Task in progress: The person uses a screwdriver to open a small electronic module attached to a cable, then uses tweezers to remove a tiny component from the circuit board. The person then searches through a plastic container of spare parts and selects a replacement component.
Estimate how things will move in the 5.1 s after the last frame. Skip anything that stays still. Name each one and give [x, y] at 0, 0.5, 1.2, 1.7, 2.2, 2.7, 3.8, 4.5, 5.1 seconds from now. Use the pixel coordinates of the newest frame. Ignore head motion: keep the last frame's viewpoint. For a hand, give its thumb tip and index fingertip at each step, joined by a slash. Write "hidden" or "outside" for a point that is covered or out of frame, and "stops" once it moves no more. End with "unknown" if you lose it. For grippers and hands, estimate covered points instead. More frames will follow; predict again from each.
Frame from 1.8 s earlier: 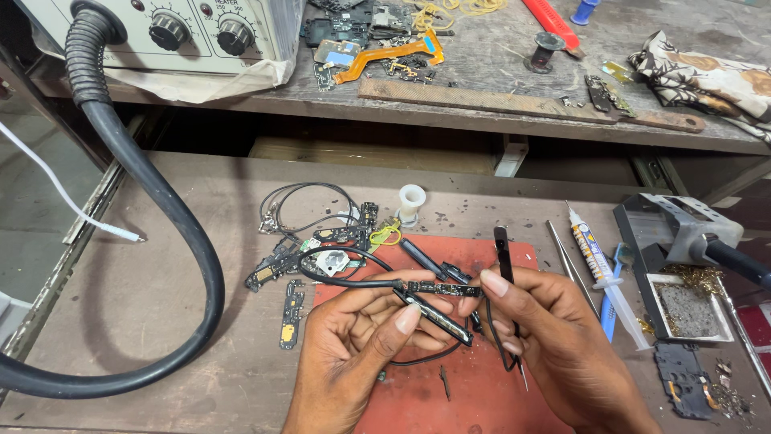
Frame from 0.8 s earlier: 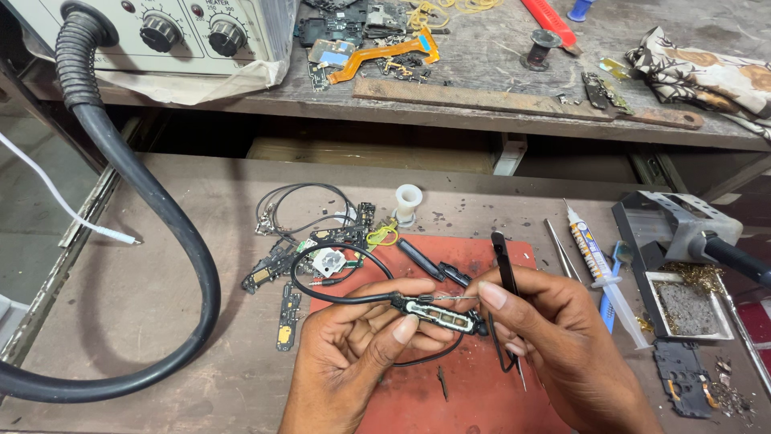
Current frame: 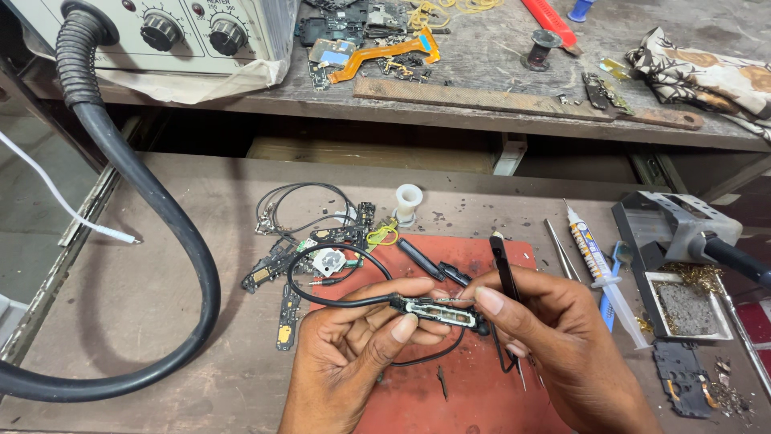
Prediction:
black neckband earphones with exposed circuit module: [431, 305] [428, 306] [427, 307] [427, 305] [427, 305] [425, 306] [421, 300] [419, 306] [413, 318]
black tweezers: [505, 272] [506, 282] [510, 297] [515, 288] [522, 287] [518, 283] [516, 271] [511, 275] [501, 283]
left hand: [407, 321]/[428, 283] [412, 325]/[423, 283] [409, 318]/[413, 288] [407, 318]/[416, 288] [409, 318]/[416, 287] [410, 322]/[413, 284] [410, 324]/[404, 257] [405, 344]/[397, 279] [383, 375]/[361, 288]
right hand: [489, 302]/[472, 301] [475, 315]/[464, 296] [474, 323]/[463, 296] [479, 325]/[476, 303] [481, 320]/[482, 304] [484, 314]/[478, 300] [493, 295]/[482, 292] [487, 297]/[475, 295] [475, 310]/[466, 308]

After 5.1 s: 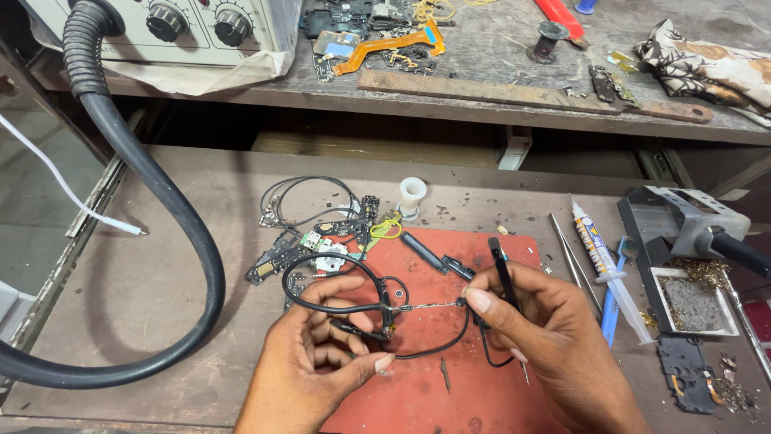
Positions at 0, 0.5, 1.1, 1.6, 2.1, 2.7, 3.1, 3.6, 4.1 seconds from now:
black neckband earphones with exposed circuit module: [416, 307] [417, 307] [417, 307] [409, 330] [407, 331] [406, 323] [399, 331] [400, 317] [410, 318]
black tweezers: [504, 275] [509, 275] [505, 277] [485, 303] [477, 313] [530, 293] [554, 282] [545, 279] [494, 309]
left hand: [386, 364]/[364, 279] [399, 357]/[378, 280] [374, 350]/[361, 304] [308, 295]/[319, 333] [315, 299]/[304, 307] [373, 290]/[374, 277] [397, 307]/[388, 276] [402, 322]/[396, 282] [412, 329]/[410, 287]
right hand: [477, 301]/[468, 299] [481, 299]/[474, 300] [477, 300]/[471, 300] [458, 323]/[459, 334] [446, 325]/[454, 335] [521, 284]/[491, 288] [574, 264]/[524, 273] [508, 289]/[497, 276] [441, 319]/[425, 296]

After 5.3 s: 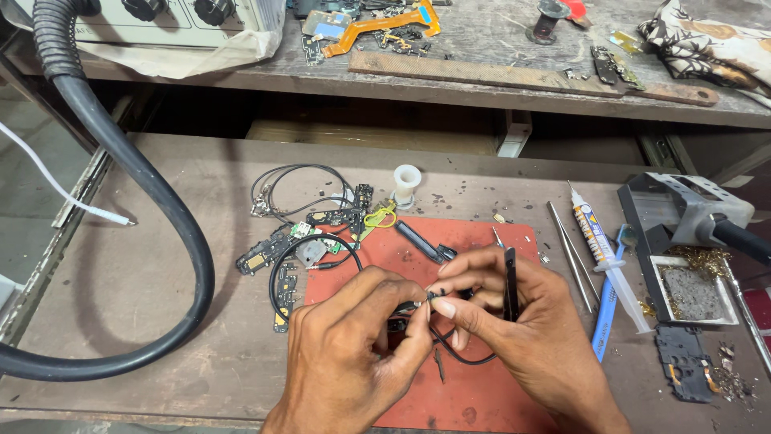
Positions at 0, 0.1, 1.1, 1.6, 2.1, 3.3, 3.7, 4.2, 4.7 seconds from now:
black neckband earphones with exposed circuit module: [412, 307] [412, 307] [402, 319] [401, 313] [399, 320] [398, 321] [392, 316] [398, 319] [407, 319]
black tweezers: [511, 287] [513, 287] [501, 295] [514, 291] [508, 296] [513, 292] [534, 283] [598, 274] [666, 260]
left hand: [425, 315]/[415, 293] [424, 317]/[415, 295] [426, 308]/[412, 304] [426, 315]/[416, 292] [424, 319]/[419, 305] [420, 314]/[419, 300] [415, 307]/[408, 296] [420, 315]/[414, 304] [403, 290]/[402, 282]
right hand: [446, 306]/[445, 276] [446, 308]/[442, 280] [442, 312]/[429, 300] [449, 306]/[439, 287] [449, 308]/[439, 282] [450, 307]/[438, 289] [477, 286]/[467, 255] [617, 226]/[547, 230] [702, 212]/[608, 230]

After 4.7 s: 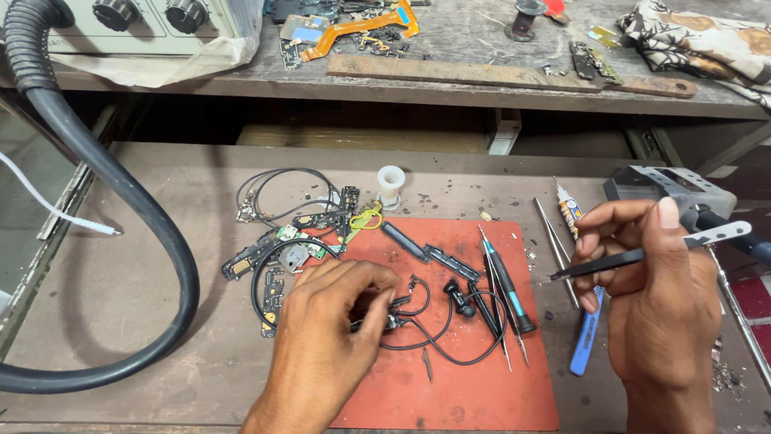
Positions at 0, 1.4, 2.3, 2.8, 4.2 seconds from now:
black tweezers: [644, 253] [600, 248] [586, 247] [585, 247] [571, 251]
left hand: [388, 292]/[386, 283] [365, 283]/[362, 263] [374, 291]/[400, 253] [361, 304]/[403, 241] [417, 251]/[438, 223]
right hand: [677, 205]/[589, 225] [624, 212]/[564, 233] [599, 220]/[550, 228] [597, 222]/[548, 228] [576, 223]/[531, 232]

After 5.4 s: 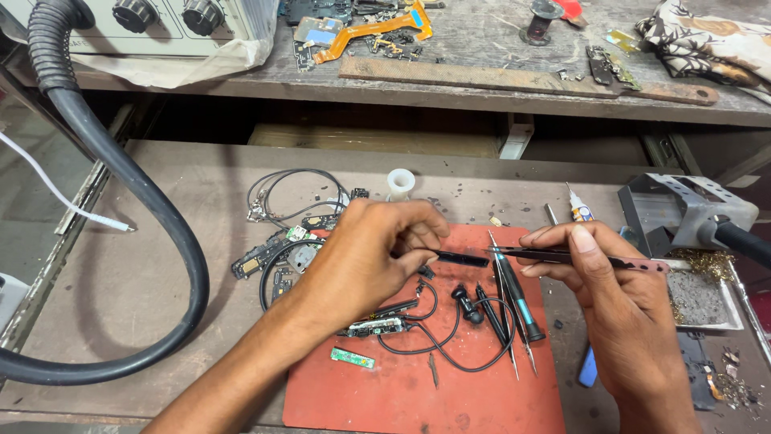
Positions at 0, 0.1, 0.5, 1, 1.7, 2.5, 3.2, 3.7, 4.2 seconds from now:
black tweezers: [573, 258] [573, 258] [563, 260] [545, 274] [540, 279] [527, 278] [511, 284] [508, 281] [500, 289]
black plastic module cover: [459, 258] [459, 259] [460, 267] [464, 270] [468, 275] [451, 286] [434, 293] [367, 312] [356, 320]
left hand: [426, 254]/[440, 233] [421, 259]/[434, 239] [416, 266]/[430, 247] [409, 272]/[429, 247] [412, 281]/[435, 247] [417, 272]/[429, 270] [409, 295]/[413, 291] [352, 319]/[349, 304] [344, 324]/[351, 294]
right hand: [582, 231]/[537, 240] [579, 231]/[536, 240] [570, 234]/[523, 245] [530, 258]/[505, 262] [518, 270]/[507, 260] [505, 281]/[493, 267] [483, 290]/[467, 272] [490, 282]/[479, 261] [482, 289]/[472, 270]

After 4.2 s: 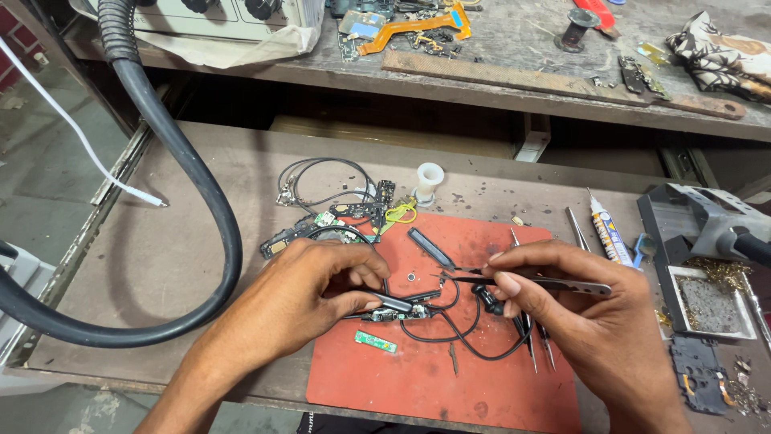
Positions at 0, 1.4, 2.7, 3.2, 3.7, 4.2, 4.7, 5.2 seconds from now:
black tweezers: [528, 281] [455, 333] [438, 273] [448, 259] [484, 262] [504, 263] [589, 248] [584, 259]
small green circuit board strip: [376, 342] [376, 342] [359, 260] [334, 226] [336, 223] [338, 219] stops
left hand: [373, 304]/[381, 277] [355, 285]/[377, 278] [334, 259]/[350, 229] [313, 219]/[322, 206] [326, 218]/[333, 206] [364, 246]/[366, 222] [402, 261]/[410, 252] [444, 286]/[482, 232]
right hand: [510, 280]/[500, 262] [439, 349]/[434, 326] [429, 280]/[424, 260] [440, 270]/[442, 243] [477, 270]/[480, 250] [499, 263]/[521, 235] [578, 244]/[603, 230] [582, 251]/[591, 241]

